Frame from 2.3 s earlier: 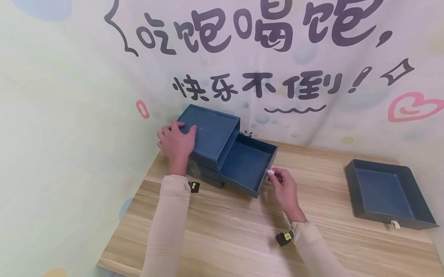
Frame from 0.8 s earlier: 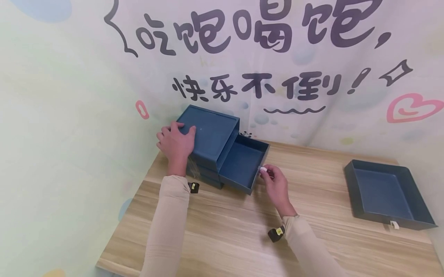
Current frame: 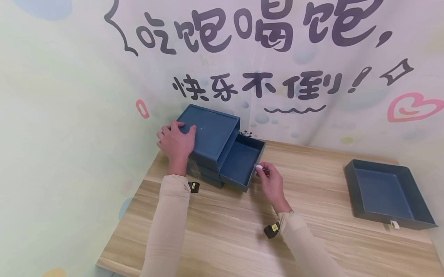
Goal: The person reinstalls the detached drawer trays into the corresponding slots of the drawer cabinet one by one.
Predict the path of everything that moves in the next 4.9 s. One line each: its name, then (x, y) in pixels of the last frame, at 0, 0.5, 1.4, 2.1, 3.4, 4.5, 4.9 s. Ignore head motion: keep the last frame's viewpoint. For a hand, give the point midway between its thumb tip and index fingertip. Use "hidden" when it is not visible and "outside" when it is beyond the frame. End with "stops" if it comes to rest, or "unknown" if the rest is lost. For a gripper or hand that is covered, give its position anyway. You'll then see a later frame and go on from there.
dark blue drawer tray with white pull tab: (239, 162) (239, 161) (237, 160) (235, 159) (233, 158) stops
right hand: (257, 167) (255, 166) (250, 164) (246, 163) (242, 161) (237, 160) (235, 159)

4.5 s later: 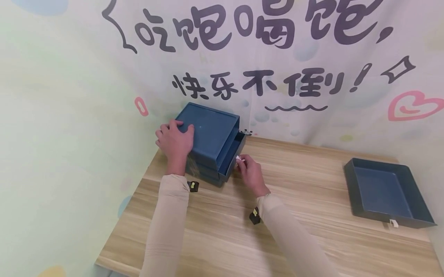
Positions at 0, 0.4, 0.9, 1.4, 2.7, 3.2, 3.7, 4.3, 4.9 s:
right hand: (237, 159) (235, 159) (232, 158) (230, 157) (252, 154) (311, 151) (360, 176) (394, 206) (404, 216)

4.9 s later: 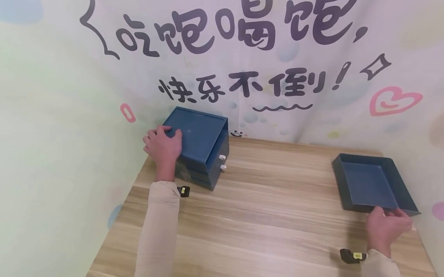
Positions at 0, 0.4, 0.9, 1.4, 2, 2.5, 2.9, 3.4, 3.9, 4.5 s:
dark blue drawer tray with white pull tab: (373, 184) (373, 184) (373, 184) (373, 184) (374, 184) (374, 183) (371, 181) (376, 177) (372, 170) (365, 166)
right hand: (389, 208) (380, 210) (379, 214) (375, 211) (380, 211) (381, 210) (381, 208) (385, 204) (383, 199) (381, 194)

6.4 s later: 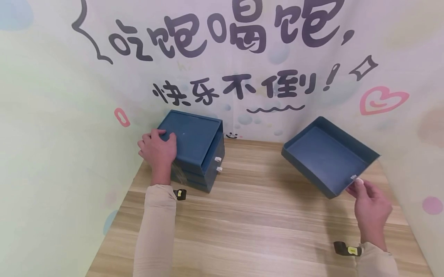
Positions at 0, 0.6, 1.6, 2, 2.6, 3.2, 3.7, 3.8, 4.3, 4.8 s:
dark blue drawer tray with white pull tab: (329, 157) (316, 158) (289, 159) (279, 160) (268, 160) (258, 159) (249, 159) (248, 159) (244, 159) (243, 159)
right hand: (354, 178) (343, 177) (320, 173) (310, 173) (299, 171) (290, 169) (282, 169) (281, 168) (277, 168) (275, 167)

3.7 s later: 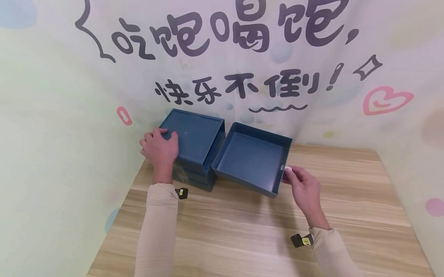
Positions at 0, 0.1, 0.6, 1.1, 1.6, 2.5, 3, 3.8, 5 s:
dark blue drawer tray with white pull tab: (251, 158) (250, 158) (246, 159) (244, 159) (244, 158) (245, 156) (242, 157) (236, 155) (233, 154)
right hand: (284, 168) (283, 168) (279, 168) (277, 167) (277, 165) (275, 164) (272, 165) (266, 163) (259, 159)

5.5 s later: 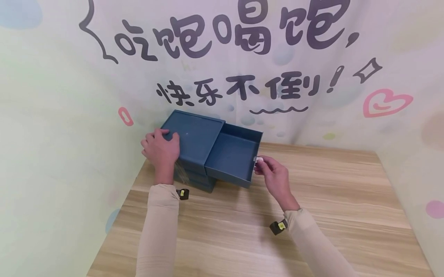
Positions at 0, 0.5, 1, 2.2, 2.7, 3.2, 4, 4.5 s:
dark blue drawer tray with white pull tab: (232, 154) (231, 154) (229, 154) (226, 152) (226, 152) (225, 151) (222, 151) (220, 150)
right hand: (257, 160) (255, 159) (253, 158) (243, 156) (242, 156) (240, 156) (234, 155) (227, 153)

